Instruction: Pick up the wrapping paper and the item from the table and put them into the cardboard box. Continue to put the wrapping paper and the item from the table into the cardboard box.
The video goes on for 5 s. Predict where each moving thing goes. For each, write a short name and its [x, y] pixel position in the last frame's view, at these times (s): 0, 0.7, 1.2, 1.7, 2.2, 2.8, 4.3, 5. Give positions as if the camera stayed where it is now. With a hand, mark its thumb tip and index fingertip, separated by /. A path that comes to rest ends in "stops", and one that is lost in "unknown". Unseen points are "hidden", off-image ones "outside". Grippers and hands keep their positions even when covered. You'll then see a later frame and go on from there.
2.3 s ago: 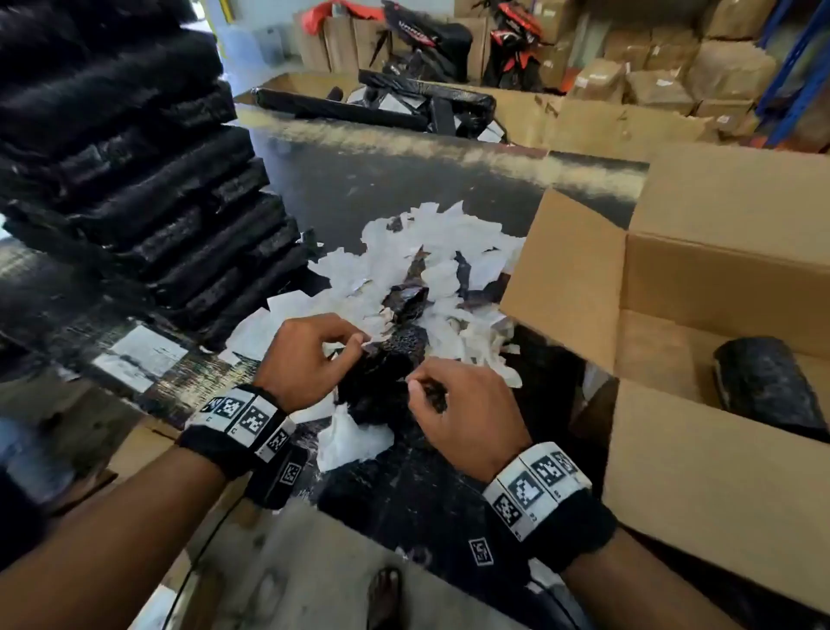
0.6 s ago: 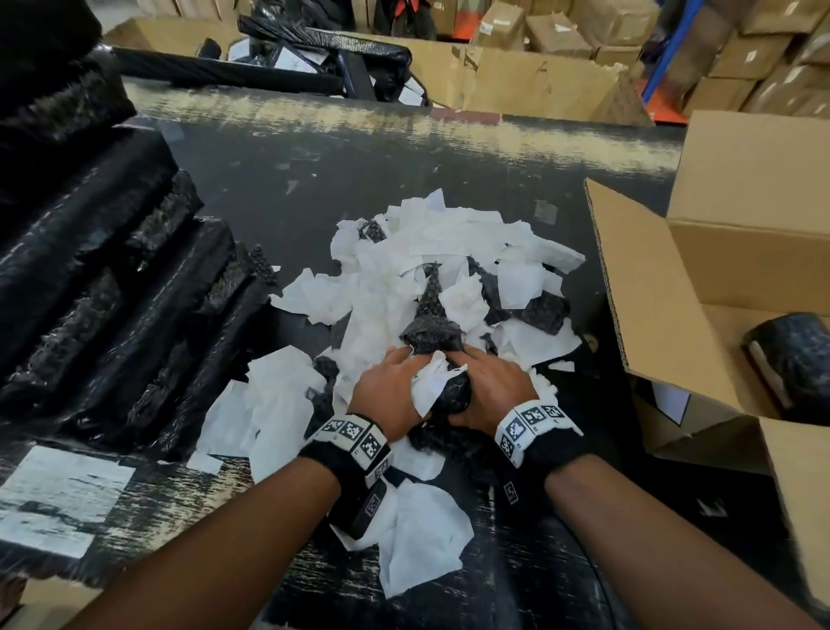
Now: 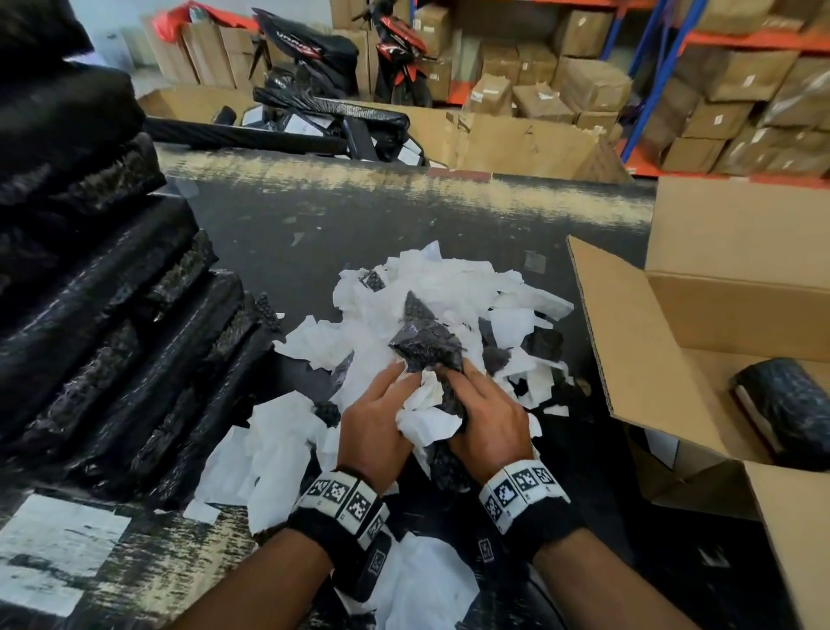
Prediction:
bunch of black wrap and white paper scraps: [428, 383] [382, 283] [563, 105] outside outside [754, 398] stops
left hand: [415, 410]/[420, 380] [363, 314]/[366, 266] [609, 102]/[594, 99] outside outside outside outside/[818, 307] [499, 405]/[476, 341]
right hand: [447, 416]/[440, 370] [389, 314]/[391, 258] [625, 148]/[639, 91] outside outside outside outside [550, 424]/[526, 360]

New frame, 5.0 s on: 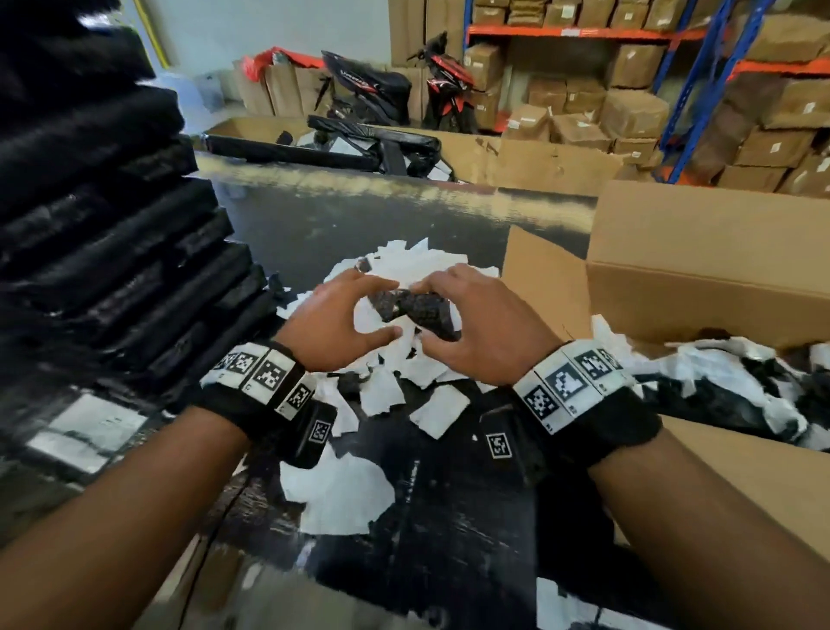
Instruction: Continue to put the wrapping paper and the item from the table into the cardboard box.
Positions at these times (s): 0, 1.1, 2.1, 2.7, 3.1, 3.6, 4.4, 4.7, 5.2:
bunch of white paper and black bubble wrap: [412, 296] [412, 296] [418, 293] [422, 316] [412, 273] [398, 269] [371, 240] [405, 204] [740, 182]
left hand: [403, 330]/[398, 287] [392, 321]/[392, 249] [397, 331]/[417, 269] [405, 326]/[416, 304] [393, 288]/[398, 270] [383, 293]/[390, 252] [347, 253]/[352, 209] [367, 210]/[383, 170] [665, 199]/[714, 152]
right hand: [419, 332]/[414, 289] [406, 295]/[465, 261] [401, 316]/[444, 271] [404, 324]/[430, 316] [409, 291]/[416, 266] [389, 282]/[394, 240] [358, 255]/[363, 213] [385, 232]/[397, 175] [686, 214]/[753, 141]

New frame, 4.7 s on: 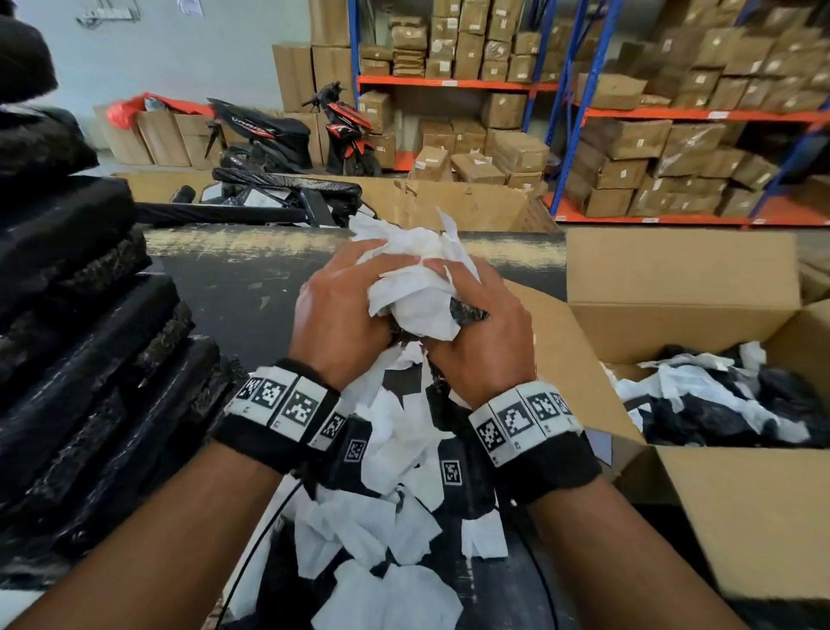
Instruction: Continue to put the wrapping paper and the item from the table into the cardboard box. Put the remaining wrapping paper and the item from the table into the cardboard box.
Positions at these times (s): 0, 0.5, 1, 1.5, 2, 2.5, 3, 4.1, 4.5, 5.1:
bunch of white paper and black bubble wrap: [418, 283] [748, 250] [790, 293] [712, 380] [690, 388] [660, 392] [647, 383] stops
bunch of white paper scraps: [389, 487] [389, 487] [389, 487] [389, 487] [389, 487] [389, 487] [389, 487] [389, 487] [389, 487] [371, 449]
left hand: [395, 301]/[411, 260] [718, 279]/[747, 237] [784, 313]/[773, 301] [775, 372]/[702, 313] [728, 406]/[683, 334] [690, 412]/[648, 352] [707, 365]/[672, 325] [501, 545]/[466, 474] outside/[251, 583] [382, 543]/[335, 480]
right hand: [424, 323]/[429, 264] [747, 293]/[780, 229] outside [796, 354]/[750, 309] [761, 384]/[709, 329] [737, 386]/[696, 341] [776, 299]/[755, 318] [591, 546]/[552, 515] outside/[397, 560] [412, 554]/[384, 523]

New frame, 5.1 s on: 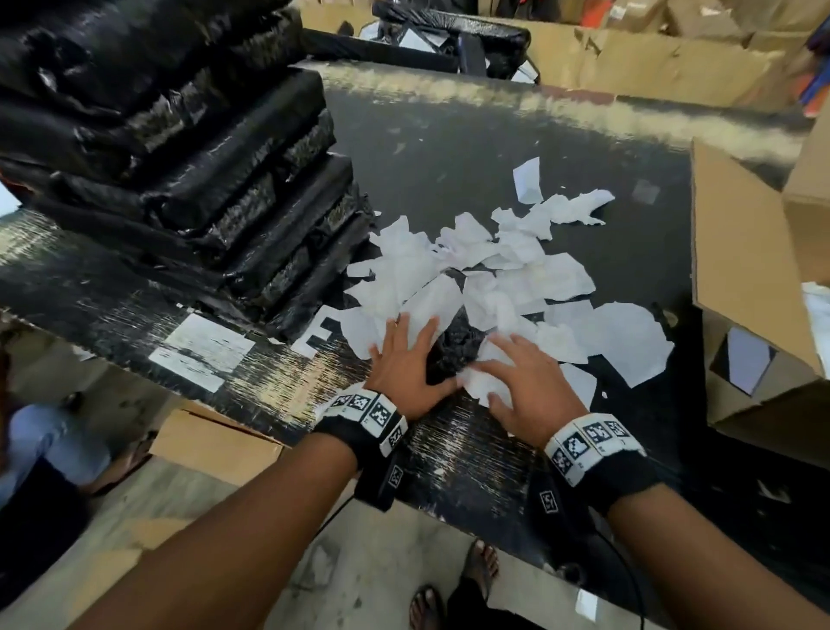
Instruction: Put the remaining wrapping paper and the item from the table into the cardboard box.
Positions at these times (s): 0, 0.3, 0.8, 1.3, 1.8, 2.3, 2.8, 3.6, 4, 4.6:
bunch of white paper scraps: [473, 305] [479, 304] [483, 297] [493, 283] [508, 279] [516, 256] [513, 253] [465, 274] [473, 274] [481, 282]
left hand: [464, 380]/[434, 316] [446, 417]/[397, 354] [462, 330]/[424, 276] [490, 285]/[464, 244] [504, 265]/[488, 231] [525, 185]/[521, 155] [513, 234]/[529, 209] [432, 192]/[398, 178] [474, 228]/[459, 216] [473, 290]/[484, 251]
right hand: [489, 397]/[470, 365] [521, 363]/[556, 317] [528, 333]/[549, 299] [509, 293]/[532, 268] [523, 282]/[549, 269] [551, 190]/[576, 181] [507, 215]/[529, 201] [490, 270]/[493, 241] [487, 269]/[495, 244] [484, 285]/[491, 256]

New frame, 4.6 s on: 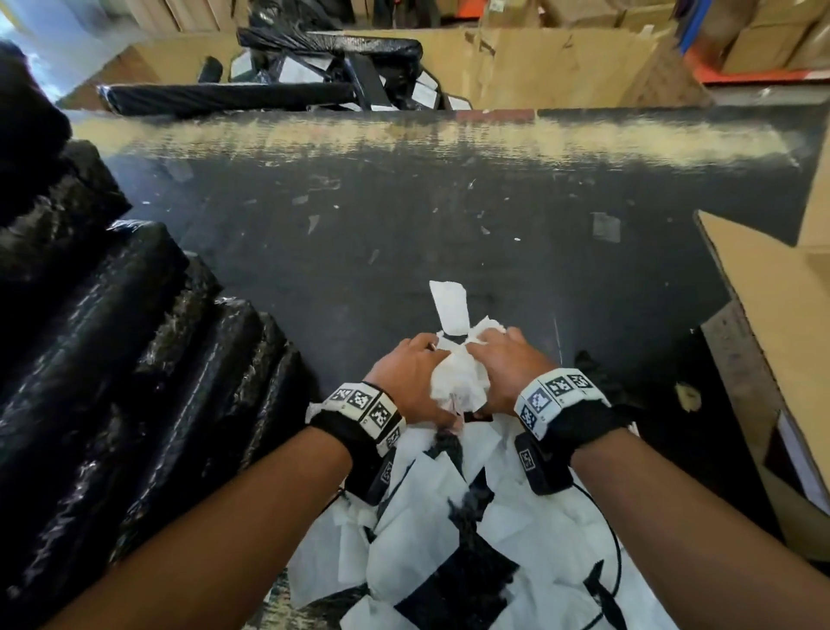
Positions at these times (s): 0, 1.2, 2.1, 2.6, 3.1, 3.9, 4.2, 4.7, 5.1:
bunch of white paper scraps: [460, 396] [501, 447] [488, 508] [494, 522] [489, 520] [478, 490] [483, 487] [473, 467] [473, 442]
left hand: [458, 424]/[453, 356] [492, 349]/[489, 319] [419, 554]/[428, 415] [429, 590]/[426, 415] [448, 629]/[461, 443] [487, 578]/[458, 435] [487, 560]/[482, 438] [441, 504]/[458, 490] [454, 480]/[476, 447]
right hand: [468, 410]/[464, 362] [552, 410]/[568, 382] [565, 593]/[563, 451] outside/[583, 459] outside/[535, 451] [507, 574]/[462, 417] [498, 553]/[469, 425] [490, 474]/[474, 447] [492, 469]/[484, 425]

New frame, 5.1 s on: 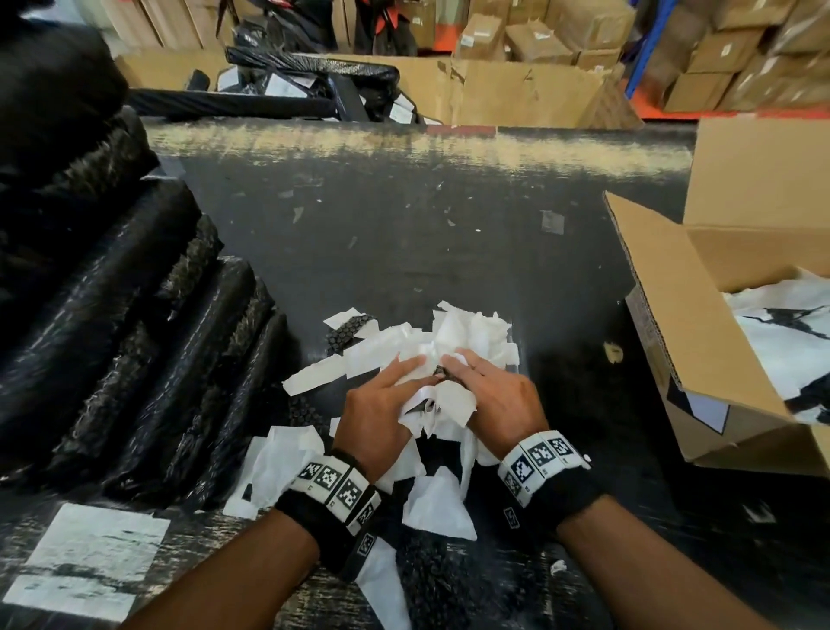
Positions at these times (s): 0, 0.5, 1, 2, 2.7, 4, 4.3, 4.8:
bunch of white paper scraps: [434, 377] [437, 331] [493, 343] outside outside [810, 343] [777, 341] [777, 341]
left hand: [418, 406]/[436, 377] [426, 371]/[437, 339] [526, 429]/[543, 378] outside outside outside/[817, 296] outside outside
right hand: [450, 400]/[444, 366] [454, 364]/[453, 322] [549, 408]/[540, 342] outside outside outside outside outside

